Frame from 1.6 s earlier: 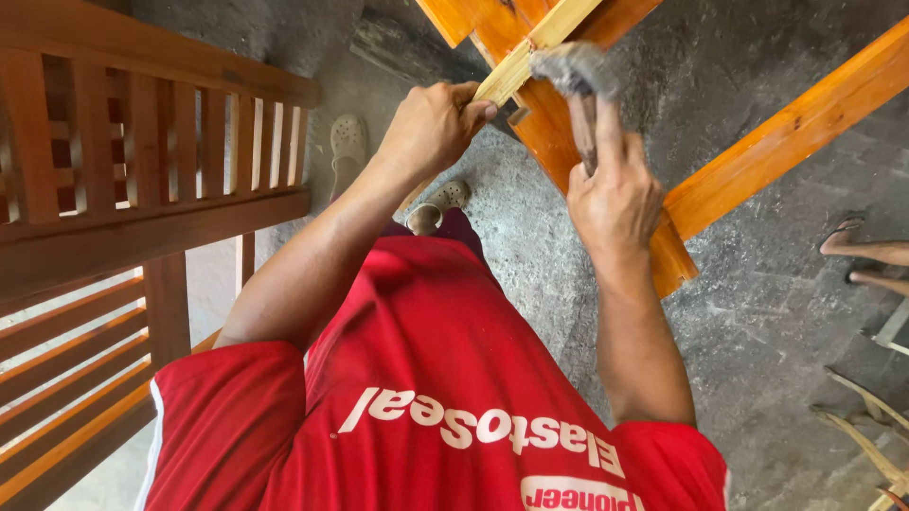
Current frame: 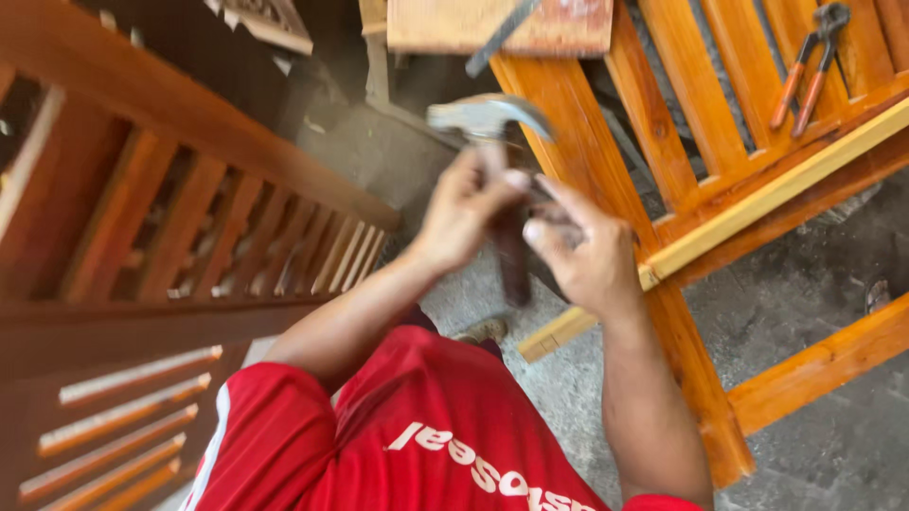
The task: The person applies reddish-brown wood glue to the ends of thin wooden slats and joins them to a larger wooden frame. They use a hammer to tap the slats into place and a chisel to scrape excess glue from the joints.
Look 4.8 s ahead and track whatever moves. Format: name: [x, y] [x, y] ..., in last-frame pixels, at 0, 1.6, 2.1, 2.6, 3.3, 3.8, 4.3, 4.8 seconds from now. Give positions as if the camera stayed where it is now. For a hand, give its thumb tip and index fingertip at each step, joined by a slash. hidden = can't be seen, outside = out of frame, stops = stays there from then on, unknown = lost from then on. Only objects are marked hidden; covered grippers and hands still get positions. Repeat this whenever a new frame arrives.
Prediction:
long pale wooden slat: [739, 216] [739, 216] [670, 340] [696, 301] [679, 290] [651, 285] [644, 287] [622, 285]
black-handled glue knife: [551, 216] [776, 270] hidden hidden [671, 275] [669, 267] [678, 288] [683, 298]
right hand: [536, 226]/[554, 181] [751, 260]/[756, 261] unknown

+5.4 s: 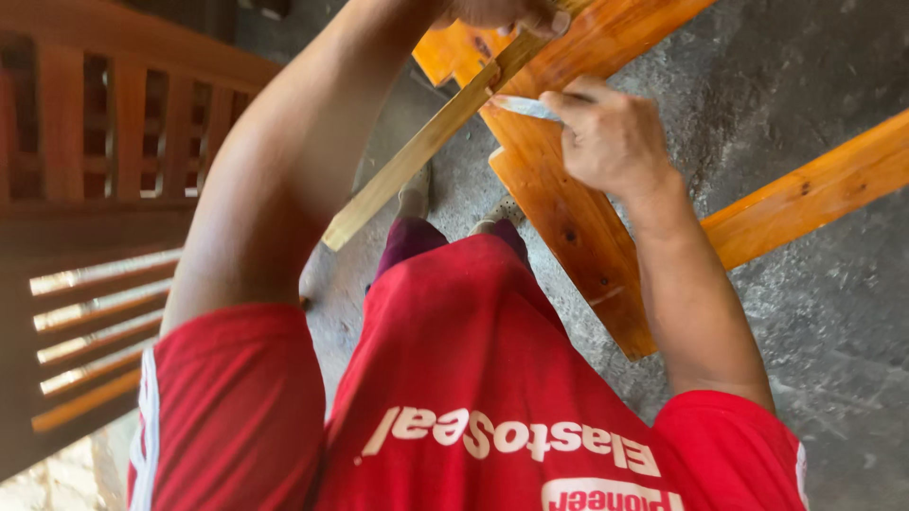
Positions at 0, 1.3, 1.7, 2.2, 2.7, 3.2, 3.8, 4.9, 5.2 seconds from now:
long pale wooden slat: [463, 105] [484, 117] [535, 80] [466, 124] [452, 139] [423, 136] [416, 137] [376, 172] [376, 172]
black-handled glue knife: [543, 109] [620, 201] [614, 221] [552, 259] [490, 241] [463, 166] [441, 167] [365, 302] [470, 207]
left hand: [557, 34]/[542, 17] [565, 74]/[550, 33] [554, 109]/[552, 55] [500, 96]/[517, 83] [439, 87]/[440, 68] [347, 237]/[339, 182] [347, 223]/[347, 180] [362, 294]/[369, 294] [295, 258]/[281, 229]
right hand: [579, 114]/[559, 91] [637, 211]/[630, 186] [634, 235]/[631, 214] [573, 280]/[569, 257] [501, 263]/[500, 239] [452, 187]/[459, 176] [440, 178]/[443, 170] [362, 317]/[356, 315] [479, 238]/[474, 222]

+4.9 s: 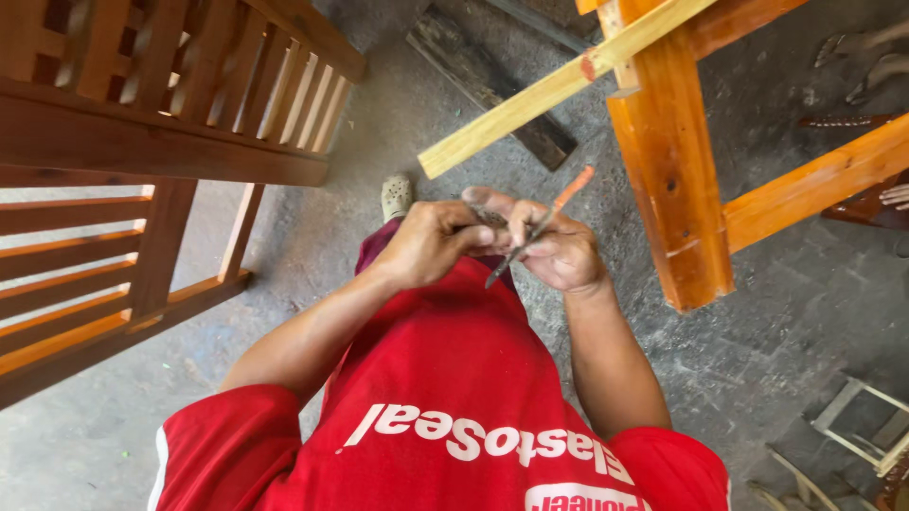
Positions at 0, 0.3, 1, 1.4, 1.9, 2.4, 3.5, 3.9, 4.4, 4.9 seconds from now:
long pale wooden slat: [571, 77] [571, 77] [592, 43] [594, 33] [594, 39] [597, 35] [596, 59] [597, 56] stops
black-handled glue knife: [540, 227] [612, 145] [612, 110] [615, 100] [616, 109] [613, 104] [580, 128] [588, 139] [603, 129] [614, 121]
left hand: [490, 231]/[493, 233] [438, 181]/[432, 143] [477, 140]/[482, 104] [477, 139]/[487, 106] [482, 144]/[494, 109] [479, 143]/[495, 110] [492, 134]/[494, 107] [492, 127]/[498, 102] [488, 134]/[493, 106] [490, 137]/[498, 105]
right hand: [534, 244]/[524, 242] [617, 177]/[611, 161] [621, 143]/[624, 110] [627, 134]/[628, 103] [618, 144]/[630, 114] [624, 136]/[621, 106] [575, 154]/[585, 132] [588, 165]/[600, 139] [610, 162]/[614, 131] [621, 149]/[625, 122]

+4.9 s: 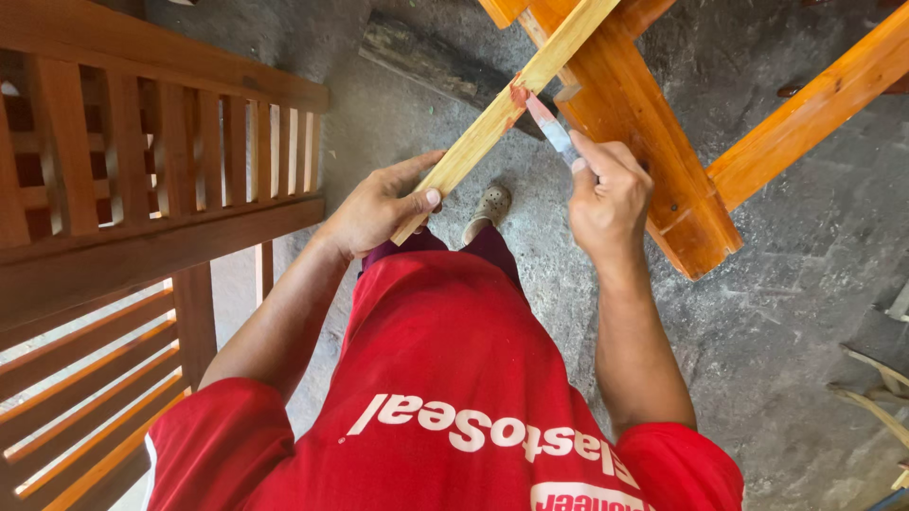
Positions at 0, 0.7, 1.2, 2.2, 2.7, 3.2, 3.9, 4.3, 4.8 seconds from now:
long pale wooden slat: [508, 105] [504, 98] [502, 105] [512, 101] [520, 104] [544, 105] [547, 111] [549, 112] [554, 106]
black-handled glue knife: [561, 141] [557, 138] [529, 160] [505, 136] [560, 193] [599, 173] [591, 150] [581, 164] [596, 148]
left hand: [441, 196]/[444, 154] [437, 192]/[440, 150] [447, 205]/[435, 146] [463, 207]/[454, 153] [462, 214]/[472, 179] [467, 219]/[467, 153] [485, 225]/[477, 162] [485, 226]/[478, 161] [485, 226]/[483, 192]
right hand: [575, 166]/[572, 139] [577, 164]/[571, 134] [543, 181]/[537, 162] [502, 142]/[506, 133] [560, 207]/[563, 197] [604, 199]/[605, 182] [605, 162]/[603, 145] [601, 166]/[598, 149] [607, 161]/[605, 143]

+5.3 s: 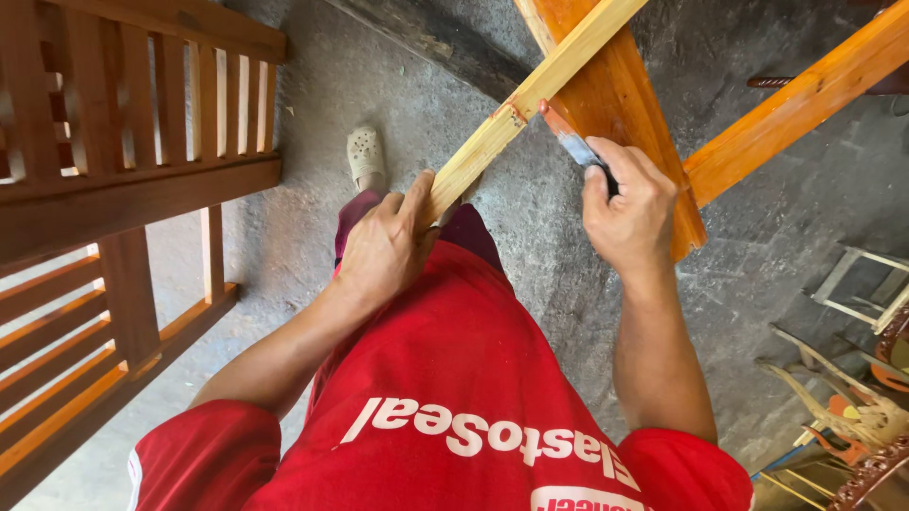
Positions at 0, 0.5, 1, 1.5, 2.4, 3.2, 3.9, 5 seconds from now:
long pale wooden slat: [523, 105] [531, 105] [537, 102] [543, 99] [539, 101] [538, 100] [549, 83] outside
black-handled glue knife: [581, 150] [568, 140] [559, 148] [588, 150] [567, 160] [540, 160] [605, 148] hidden
left hand: [435, 234]/[425, 174] [442, 236]/[430, 179] [441, 227]/[439, 183] [430, 216]/[427, 181] [441, 209]/[427, 173] [442, 209]/[428, 174] [438, 214]/[423, 194] [314, 208]/[287, 160]
right hand: [598, 171]/[597, 143] [584, 157]/[580, 131] [578, 155]/[574, 127] [606, 164]/[603, 138] [581, 176]/[580, 150] [558, 193]/[552, 165] [612, 166]/[606, 143] outside

